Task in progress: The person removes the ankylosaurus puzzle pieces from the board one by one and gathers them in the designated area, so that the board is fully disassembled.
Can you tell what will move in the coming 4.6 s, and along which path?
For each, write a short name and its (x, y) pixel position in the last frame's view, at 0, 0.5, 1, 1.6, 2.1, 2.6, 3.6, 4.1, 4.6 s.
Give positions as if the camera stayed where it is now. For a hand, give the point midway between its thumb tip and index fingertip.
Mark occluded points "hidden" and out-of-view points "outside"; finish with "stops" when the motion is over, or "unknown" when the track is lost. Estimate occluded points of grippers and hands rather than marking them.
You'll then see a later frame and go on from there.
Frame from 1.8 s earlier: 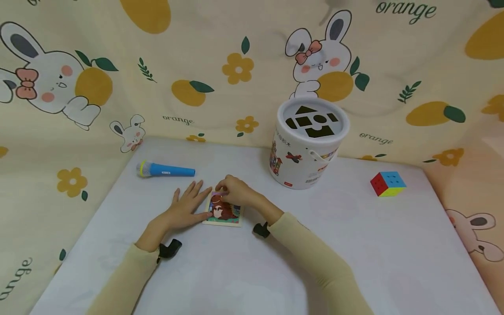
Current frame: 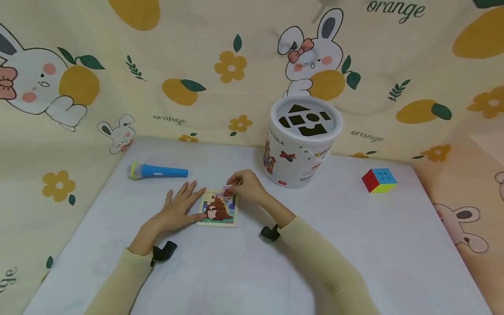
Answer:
pink and brown corner puzzle piece: (228, 191) (248, 200) (249, 203) stops
right hand: (232, 188) (253, 196) (255, 199) (255, 200) (225, 193) (216, 198) (219, 201) (219, 200) (221, 196)

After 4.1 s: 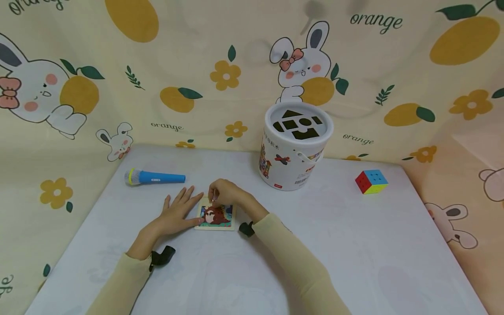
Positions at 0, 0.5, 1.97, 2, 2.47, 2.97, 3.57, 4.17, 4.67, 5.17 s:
purple and brown edge puzzle piece: (215, 201) (217, 199) (265, 207) stops
right hand: (216, 204) (219, 200) (267, 205) (267, 205) (268, 205) (268, 205) (235, 202) (229, 207) (228, 206) (229, 202)

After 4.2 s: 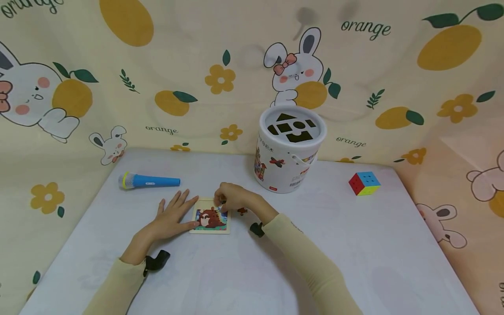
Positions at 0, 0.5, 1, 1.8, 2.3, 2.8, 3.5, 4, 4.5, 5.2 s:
white and green corner puzzle piece: (220, 207) (221, 207) (222, 203) (266, 201) (281, 208) (280, 212) stops
right hand: (224, 210) (224, 209) (224, 204) (269, 200) (285, 206) (282, 208) (282, 209) (258, 201) (222, 205) (207, 212)

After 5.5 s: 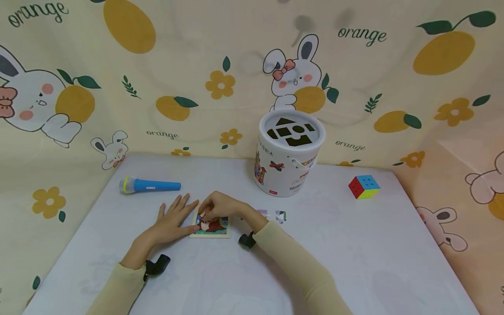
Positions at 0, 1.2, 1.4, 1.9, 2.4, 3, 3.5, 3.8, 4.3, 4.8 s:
blue and brown edge puzzle piece: (202, 219) (202, 219) (202, 219) (202, 219) (202, 218) (204, 215) (210, 213) (225, 216) (240, 224) (242, 231)
right hand: (206, 216) (204, 214) (204, 214) (205, 214) (208, 217) (209, 214) (215, 210) (229, 212) (244, 221) (248, 227)

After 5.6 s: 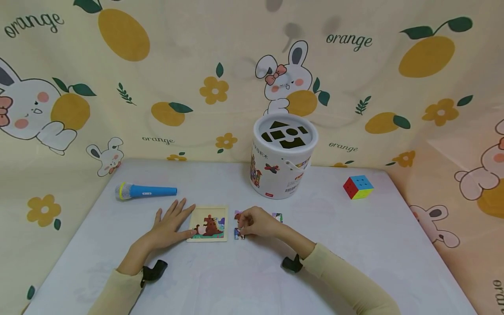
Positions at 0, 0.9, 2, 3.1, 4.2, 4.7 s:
right hand: (245, 231) (243, 229) (209, 217) stops

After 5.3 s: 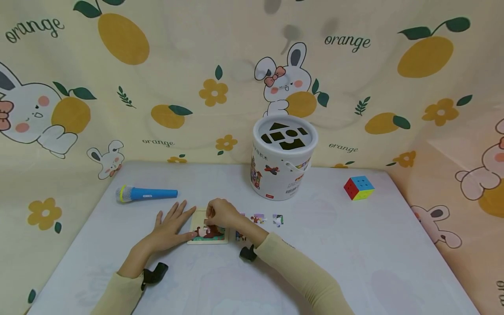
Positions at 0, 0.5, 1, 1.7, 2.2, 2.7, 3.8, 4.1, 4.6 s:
dark brown puzzle piece: (209, 225) (210, 224) (210, 223) (233, 221) (255, 227) (258, 235) stops
right hand: (211, 221) (212, 221) (213, 220) (237, 218) (260, 222) (262, 230) (264, 230) (261, 229) (232, 220)

